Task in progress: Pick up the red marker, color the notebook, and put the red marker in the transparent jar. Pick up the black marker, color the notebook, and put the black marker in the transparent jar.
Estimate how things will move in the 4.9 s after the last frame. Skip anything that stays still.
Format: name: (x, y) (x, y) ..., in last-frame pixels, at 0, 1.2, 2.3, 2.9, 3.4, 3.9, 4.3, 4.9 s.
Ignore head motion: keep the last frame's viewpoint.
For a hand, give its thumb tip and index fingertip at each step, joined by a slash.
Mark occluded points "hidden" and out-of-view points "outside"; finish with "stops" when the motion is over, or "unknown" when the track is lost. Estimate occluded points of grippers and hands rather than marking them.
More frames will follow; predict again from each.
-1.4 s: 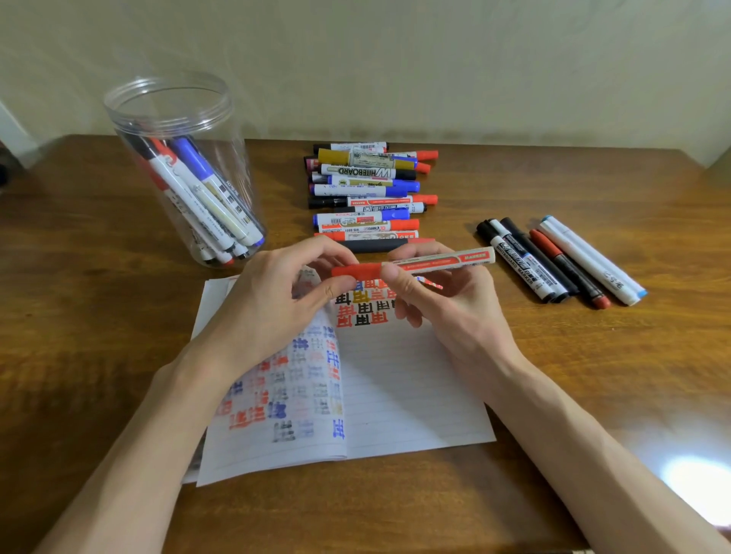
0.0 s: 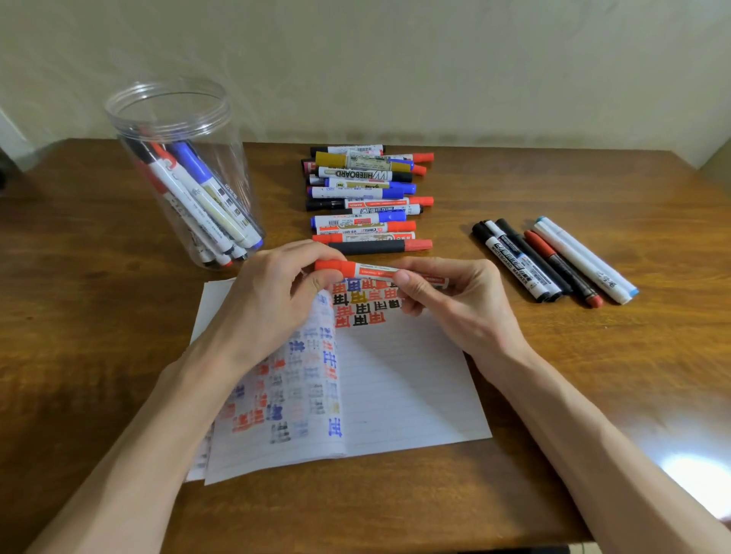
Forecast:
red-capped white marker: (383, 273) (150, 31) (200, 180) stops
black marker with red cap: (375, 246) (375, 246) (375, 246) (375, 247) (388, 246) (437, 243) (524, 205) (443, 262)
left hand: (340, 271)/(347, 256) outside (313, 132)/(330, 119) (340, 256)/(335, 228) (371, 240)/(369, 227) (390, 275)/(395, 272) (364, 269)/(366, 297) (352, 258)/(357, 269)
right hand: (404, 280)/(396, 270) (348, 305)/(348, 255) (370, 283)/(370, 251) (415, 263)/(416, 242) (412, 263)/(418, 233) (407, 250)/(406, 262) (479, 208)/(470, 227) (405, 273)/(407, 279)

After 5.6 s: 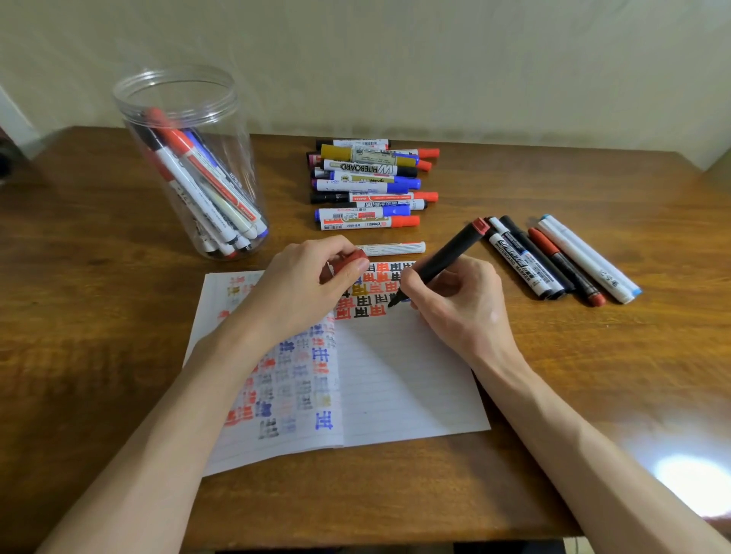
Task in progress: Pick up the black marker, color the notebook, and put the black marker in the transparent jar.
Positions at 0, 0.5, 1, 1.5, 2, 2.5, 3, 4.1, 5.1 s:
black marker with red cap: (441, 260) (445, 258) (445, 258) (446, 258) (444, 258) (439, 262) (444, 259) (468, 245) (427, 252)
left hand: (368, 257)/(363, 257) (370, 261)/(366, 257) (370, 262)/(368, 258) (370, 263)/(368, 258) (369, 262)/(367, 257) (370, 262)/(368, 256) (371, 262)/(369, 257) (384, 282)/(383, 257) (374, 263)/(373, 246)
right hand: (405, 271)/(410, 279) (409, 271)/(412, 278) (407, 272)/(411, 281) (409, 273)/(418, 285) (408, 267)/(412, 277) (402, 274)/(409, 283) (408, 269)/(414, 280) (433, 250)/(432, 249) (411, 251)/(405, 248)

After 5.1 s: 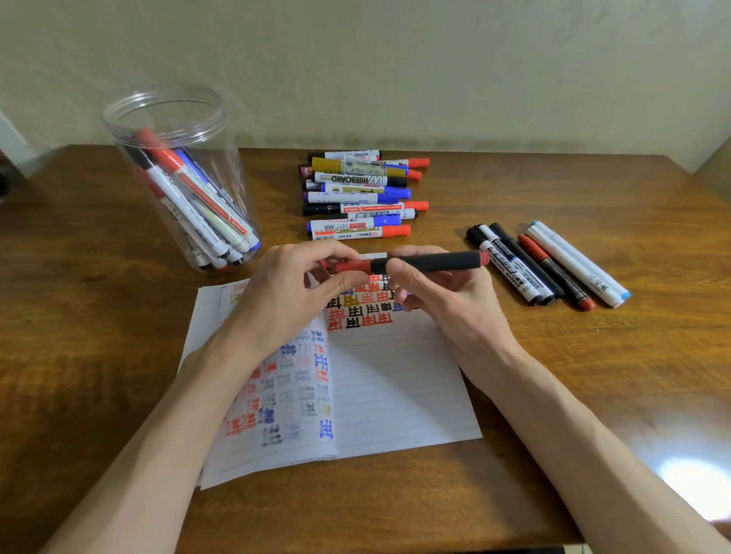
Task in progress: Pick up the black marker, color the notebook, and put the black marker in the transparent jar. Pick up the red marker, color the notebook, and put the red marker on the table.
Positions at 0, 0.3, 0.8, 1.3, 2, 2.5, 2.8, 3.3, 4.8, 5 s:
black marker with red cap: (413, 263) (397, 261) (390, 268) (373, 249) outside (187, 181) stops
red-capped white marker: (370, 256) (370, 256) (370, 256) (370, 256) (370, 256) (351, 251) (358, 241) (417, 246) (421, 264) (422, 266)
left hand: (362, 274)/(362, 257) (350, 264)/(351, 247) (352, 266)/(351, 250) (337, 243)/(339, 230) outside (158, 77)/(154, 66) (188, 100)/(161, 61) (382, 246)/(385, 210) (377, 285)/(387, 306) (385, 287)/(394, 293)
right hand: (398, 261)/(393, 258) (420, 256)/(409, 267) (411, 270)/(399, 261) (398, 263)/(391, 241) (381, 268)/(383, 231) (372, 258)/(371, 243) (375, 254)/(375, 245) (407, 258)/(407, 258) (400, 265)/(386, 277) (399, 263)/(391, 275)

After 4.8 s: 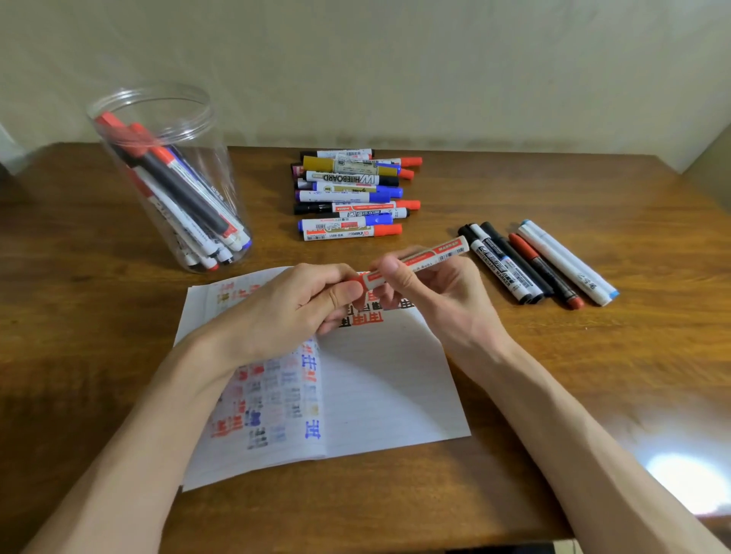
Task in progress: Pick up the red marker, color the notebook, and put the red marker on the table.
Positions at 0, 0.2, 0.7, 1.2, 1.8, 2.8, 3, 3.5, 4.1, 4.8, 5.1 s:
red-capped white marker: (404, 264) (406, 266) (423, 270) (417, 268) (412, 271) (410, 266) (408, 266) (411, 264) stops
left hand: (366, 284)/(376, 306) (374, 286)/(383, 292) (373, 292)/(384, 307) (374, 295)/(374, 286) (371, 282)/(369, 307) (372, 285)/(374, 300) (379, 290)/(382, 289) (368, 283)/(376, 298) (374, 289)/(386, 295) (375, 281)/(379, 303) (376, 278)/(380, 300)
right hand: (389, 265)/(376, 276) (388, 263)/(381, 274) (391, 271)/(385, 281) (390, 260)/(385, 276) (390, 267)/(384, 279) (383, 266)/(379, 281) (384, 261)/(380, 280) (381, 270)/(377, 281) (387, 269)/(378, 287) (394, 256)/(386, 284) (398, 251)/(386, 278)

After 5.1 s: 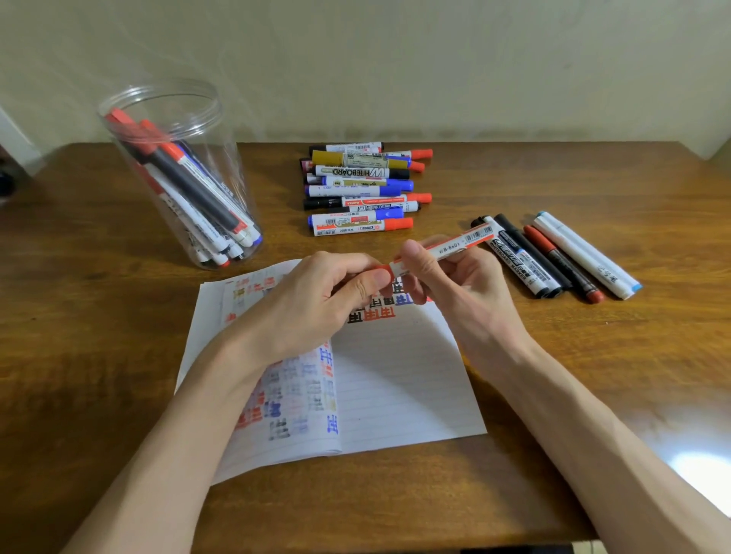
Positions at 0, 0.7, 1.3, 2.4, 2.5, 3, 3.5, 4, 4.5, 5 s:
red-capped white marker: (429, 254) (451, 249) (454, 264) stops
left hand: (389, 273)/(393, 295) (359, 273)/(357, 292) (357, 286)/(352, 283) (357, 287)/(352, 282) (357, 285)/(352, 281) (358, 286)/(353, 282) (358, 287)/(353, 282) (358, 286)/(353, 283) (357, 286)/(352, 282) (357, 276)/(354, 277)
right hand: (411, 245)/(399, 272) (421, 249)/(419, 273) (425, 270)/(425, 287) (420, 272)/(423, 289) (421, 272)/(424, 288) (428, 275)/(436, 293) (419, 270)/(421, 284) (419, 273)/(421, 286) (424, 273)/(424, 286) (426, 273)/(432, 291)

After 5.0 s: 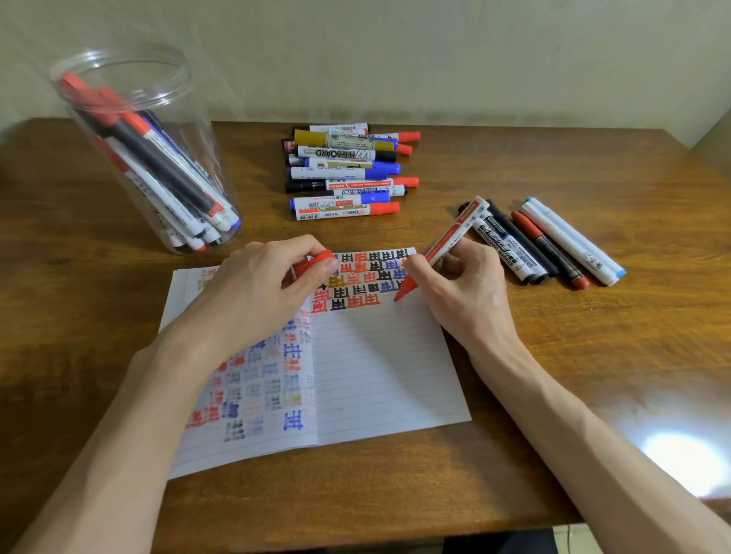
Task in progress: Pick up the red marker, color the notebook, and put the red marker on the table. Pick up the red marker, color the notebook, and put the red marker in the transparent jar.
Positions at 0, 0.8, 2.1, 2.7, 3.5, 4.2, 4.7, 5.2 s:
red-capped white marker: (442, 247) (433, 235) (383, 266) (391, 260) (490, 235) (496, 246) (501, 257) (501, 257)
red-capped white marker: (347, 211) (347, 211) (347, 211) (347, 211) (347, 211) (352, 218) (368, 238) (421, 222)
left hand: (340, 261)/(337, 263) (352, 280)/(347, 255) (345, 265)/(352, 250) (357, 261)/(363, 241) (323, 230)/(313, 198) (330, 213)/(322, 202) (336, 222)/(323, 203) (391, 297)/(381, 244)
right hand: (412, 258)/(418, 278) (405, 242)/(407, 245) (401, 269)/(389, 259) (400, 266)/(395, 257) (478, 242)/(484, 224) (441, 239)/(445, 221) (398, 258)/(403, 235) (400, 244)/(401, 248)

